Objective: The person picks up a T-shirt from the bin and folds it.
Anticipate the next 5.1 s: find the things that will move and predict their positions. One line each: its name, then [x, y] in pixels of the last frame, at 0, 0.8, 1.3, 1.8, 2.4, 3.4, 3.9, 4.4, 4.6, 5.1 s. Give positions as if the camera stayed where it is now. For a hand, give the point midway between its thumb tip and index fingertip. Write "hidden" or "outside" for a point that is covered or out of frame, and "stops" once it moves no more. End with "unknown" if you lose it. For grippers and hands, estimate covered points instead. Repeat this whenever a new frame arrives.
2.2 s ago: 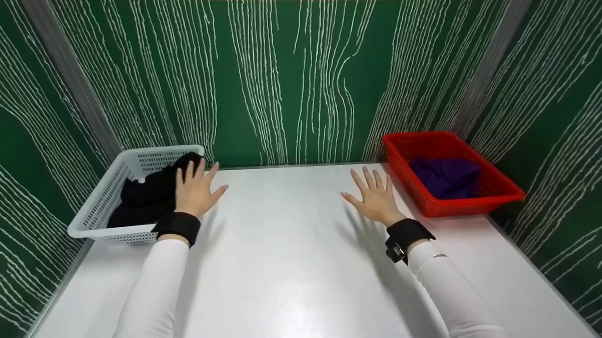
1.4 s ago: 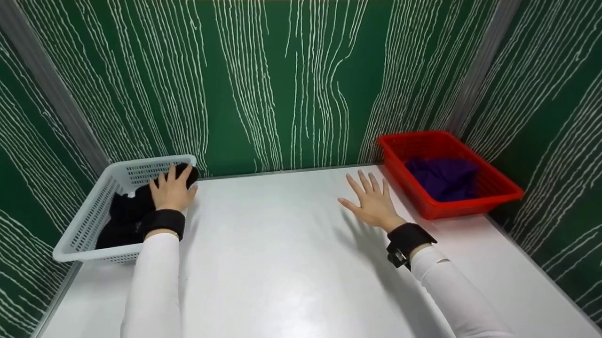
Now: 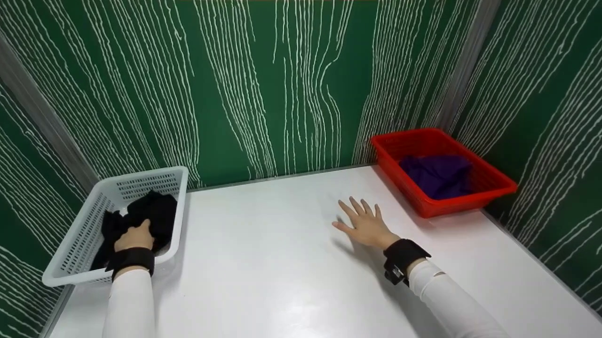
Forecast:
black T-shirt: [150, 214] [150, 196] [235, 175] [309, 269] [308, 277] [303, 277] [306, 300] [302, 295] [303, 293] [306, 252]
left hand: [163, 226] [133, 170] [204, 142] [290, 272] [305, 258] [260, 259] [256, 301] [257, 271] [248, 268] [219, 196]

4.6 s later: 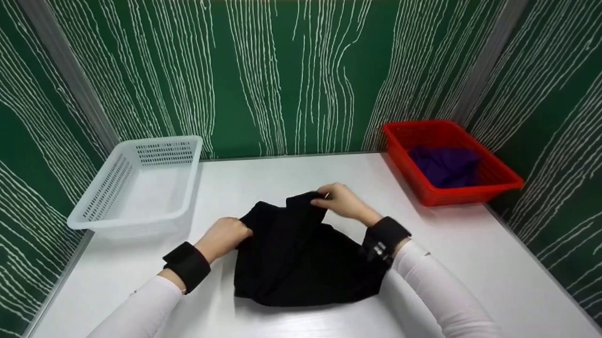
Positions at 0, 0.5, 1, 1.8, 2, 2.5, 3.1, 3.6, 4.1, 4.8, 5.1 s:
black T-shirt: [301, 257] [305, 215] [318, 251] [320, 254] [329, 246] [330, 248] [324, 258] [331, 246] [343, 249] [334, 252] [336, 249]
left hand: [252, 233] [231, 161] [268, 264] [304, 223] [293, 234] [279, 245] [336, 223] [302, 231] [300, 244] [299, 238] [296, 243]
right hand: [328, 200] [375, 157] [398, 248] [365, 235] [378, 218] [395, 218] [330, 227] [378, 201] [394, 215] [339, 211] [348, 197]

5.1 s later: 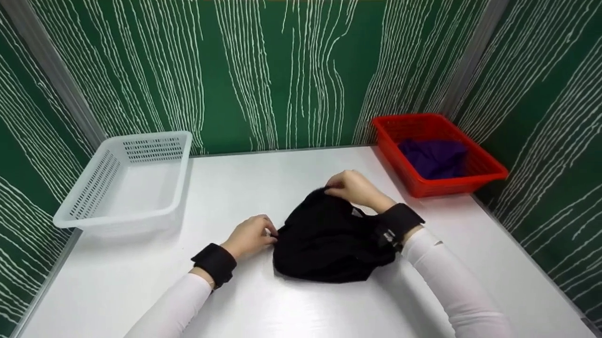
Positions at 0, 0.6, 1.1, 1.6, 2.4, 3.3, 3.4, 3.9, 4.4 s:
black T-shirt: [327, 240] [291, 174] [299, 244] [302, 257] [310, 265] stops
left hand: [288, 236] [247, 130] [284, 167] [244, 277] [241, 277] [238, 274] [245, 283] [245, 334] [230, 297]
right hand: [338, 190] [391, 118] [397, 158] [363, 184] [407, 213] [378, 210] [376, 212] [385, 193] [381, 208]

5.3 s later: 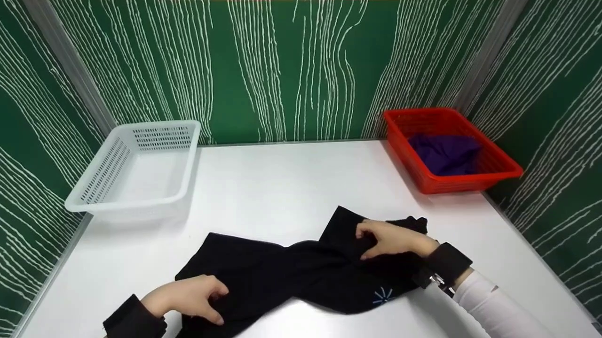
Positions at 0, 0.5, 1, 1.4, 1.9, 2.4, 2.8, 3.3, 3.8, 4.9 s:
black T-shirt: [310, 269] [311, 281] [312, 249] [312, 228] [308, 217] [305, 210] [304, 210] [304, 208] [299, 201] [299, 199]
right hand: [372, 248] [425, 250] unknown

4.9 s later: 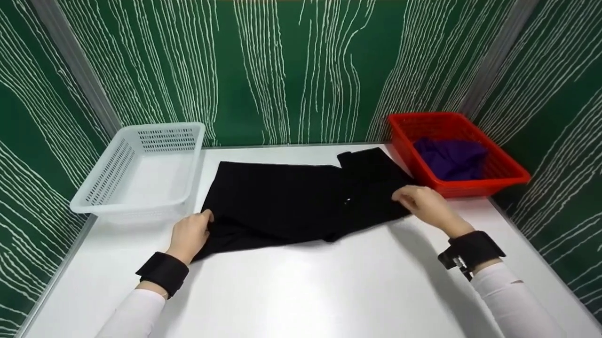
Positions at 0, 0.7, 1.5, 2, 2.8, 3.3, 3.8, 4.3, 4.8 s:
black T-shirt: [303, 203] [303, 202] [314, 209] [316, 247] [315, 238] [311, 231] [311, 232] stops
left hand: [222, 224] [222, 227] [209, 230] [212, 300] [271, 220] [265, 208] [259, 246] [257, 270] [254, 303]
right hand: [407, 202] [411, 202] [448, 194] [469, 257] [387, 196] [378, 184] [398, 231] [415, 276] [422, 325]

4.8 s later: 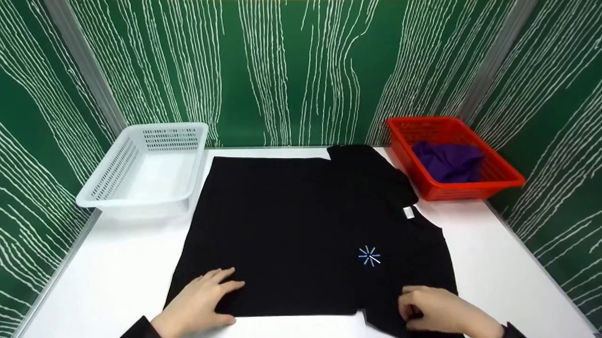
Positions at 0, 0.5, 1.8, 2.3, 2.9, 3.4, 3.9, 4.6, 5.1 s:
black T-shirt: [310, 233] [309, 232] [310, 233] [311, 235] [314, 235] [313, 216] [312, 215] [311, 219] [313, 238]
left hand: [253, 297] [252, 299] [215, 304] [203, 306] [202, 288] [221, 215] [239, 238] unknown
right hand: [417, 321] [411, 275] [452, 314] [455, 331] [466, 307] [415, 200] [390, 221] [391, 239] [401, 261]

